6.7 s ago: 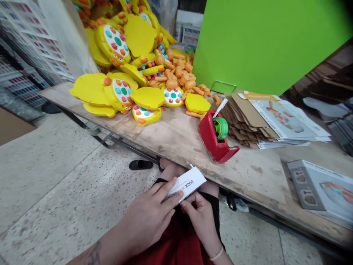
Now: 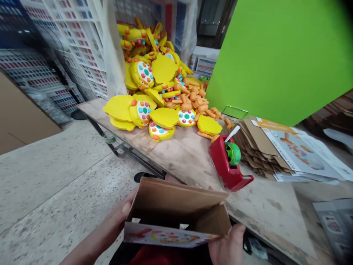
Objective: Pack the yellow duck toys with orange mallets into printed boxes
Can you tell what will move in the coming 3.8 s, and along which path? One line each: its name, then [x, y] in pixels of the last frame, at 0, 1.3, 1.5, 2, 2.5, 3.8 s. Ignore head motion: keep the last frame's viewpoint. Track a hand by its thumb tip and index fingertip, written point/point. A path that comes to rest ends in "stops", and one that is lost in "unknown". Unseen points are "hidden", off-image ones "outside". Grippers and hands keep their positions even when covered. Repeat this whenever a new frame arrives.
printed duck toy box: [175, 217] [169, 230] [169, 229] [167, 216] [177, 201] [186, 208]
left hand: [135, 201]/[150, 189] [153, 221]/[162, 207] [144, 222]/[159, 209] [152, 216]/[174, 210] [167, 217]/[182, 214] [167, 230]/[193, 221]
right hand: [228, 217]/[210, 193] [201, 224]/[195, 211] [202, 230]/[198, 212] [230, 217]/[226, 207] [244, 168]/[243, 174] [187, 227]/[185, 241]

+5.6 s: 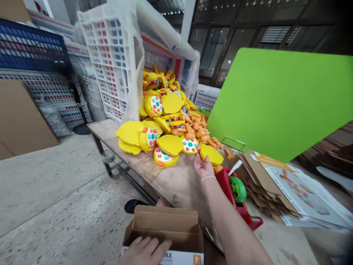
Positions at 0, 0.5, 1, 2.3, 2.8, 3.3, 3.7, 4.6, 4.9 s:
printed duck toy box: hidden [167, 239] [181, 246] [180, 264] [172, 254] [178, 256] [183, 264] [177, 258] outside
yellow duck toy: [211, 155] [210, 154] [177, 231] [186, 227] [176, 245] [172, 254] [175, 261] [178, 251] [187, 258]
orange toy mallet: [212, 168] [212, 168] [212, 168] [212, 168] [206, 167] [188, 186] [194, 197] [155, 254] [158, 262]
right hand: [204, 152]/[200, 152] [205, 159]/[199, 162] outside [196, 222]/[190, 201] [199, 168]/[198, 162] [189, 182]/[187, 174] [198, 195]/[201, 182] outside/[196, 261] outside/[221, 237]

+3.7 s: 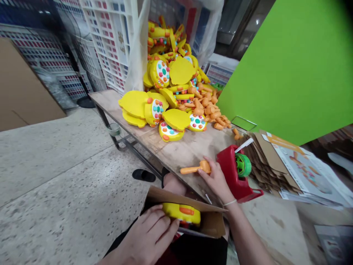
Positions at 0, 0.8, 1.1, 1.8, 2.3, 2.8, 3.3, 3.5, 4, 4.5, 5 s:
printed duck toy box: [185, 217] [180, 212] [188, 220] [215, 166] [207, 169] [206, 168] [206, 167] [209, 168] [215, 161] stops
yellow duck toy: [182, 214] [182, 211] [188, 217] [215, 168] hidden hidden hidden hidden hidden hidden hidden
orange toy mallet: [196, 169] [160, 207] [163, 213] [185, 164] hidden hidden hidden hidden hidden hidden hidden
left hand: [167, 235]/[181, 223] [162, 242]/[175, 233] [149, 213]/[154, 198] [180, 146]/[182, 137] [190, 165]/[188, 153] [191, 160]/[192, 155] [176, 163]/[189, 159] [193, 164]/[204, 159] [210, 164]/[220, 160] stops
right hand: [201, 166]/[205, 156] [201, 231]/[199, 216] [238, 224]/[218, 201] unknown

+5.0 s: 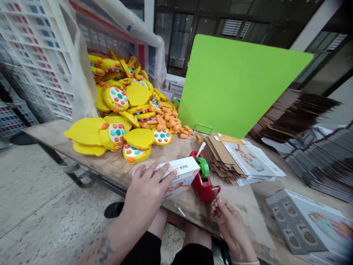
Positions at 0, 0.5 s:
right hand: [217, 198]/[216, 203] [180, 183]/[180, 190]

